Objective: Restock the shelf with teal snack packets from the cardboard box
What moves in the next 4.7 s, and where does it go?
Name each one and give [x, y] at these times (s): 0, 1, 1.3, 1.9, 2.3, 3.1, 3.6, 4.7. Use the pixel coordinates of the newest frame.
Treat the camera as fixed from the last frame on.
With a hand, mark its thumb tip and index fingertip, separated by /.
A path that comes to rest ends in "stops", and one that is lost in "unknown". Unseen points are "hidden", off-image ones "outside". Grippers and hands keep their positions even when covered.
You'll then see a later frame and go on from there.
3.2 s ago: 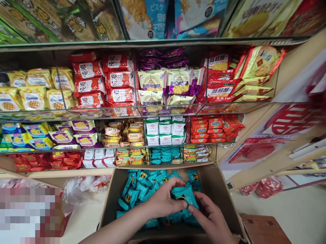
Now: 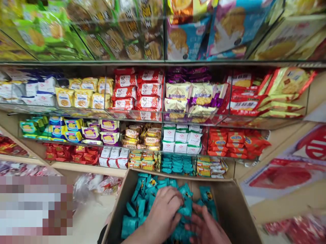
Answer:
teal snack packet: [185, 201] [175, 171] [186, 163] [190, 161] hidden hidden hidden hidden
left hand: [174, 213]/[183, 209] [175, 172]/[171, 168] [185, 162]/[185, 160] [187, 167]/[189, 165] unknown
right hand: [202, 206]/[191, 207] [242, 208]/[248, 202] [238, 208]/[240, 207] [242, 206]/[240, 201] [239, 208]/[241, 206] [239, 207]/[239, 206] [240, 210]/[242, 202] [197, 217]/[202, 223]

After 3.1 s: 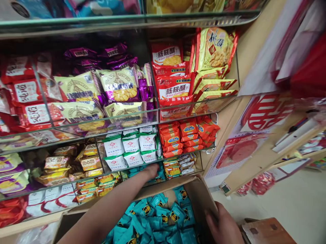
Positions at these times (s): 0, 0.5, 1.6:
left hand: [158, 176]/[159, 173] outside outside
right hand: [209, 209]/[210, 204] [209, 216]/[210, 203] outside

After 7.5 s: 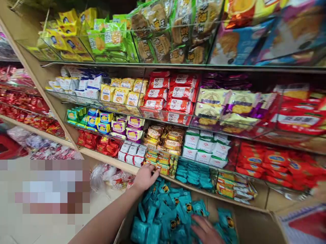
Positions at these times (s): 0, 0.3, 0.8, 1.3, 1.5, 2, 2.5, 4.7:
teal snack packet: hidden [200, 211] [204, 224] [208, 237] outside [201, 239] outside [183, 167]
left hand: [159, 169]/[155, 173] [160, 171]/[157, 173] [183, 215]/[182, 193] [209, 239]/[201, 231] [208, 237]/[201, 232] [198, 231]/[191, 230] outside [153, 180]/[152, 171]

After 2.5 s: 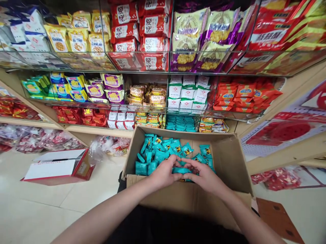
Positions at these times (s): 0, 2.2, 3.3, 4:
teal snack packet: [181, 169] [168, 121] hidden hidden
left hand: [185, 175]/[184, 163] [142, 135]/[140, 128] [140, 130]/[136, 123] [190, 136]/[189, 139]
right hand: [185, 175]/[181, 161] [168, 120]/[170, 118] [192, 162]/[194, 163] [199, 145]/[191, 143]

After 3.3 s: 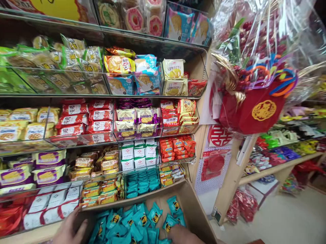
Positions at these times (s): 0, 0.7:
left hand: [88, 221]/[85, 209] [145, 213]/[148, 215]
right hand: outside [157, 221]/[152, 219]

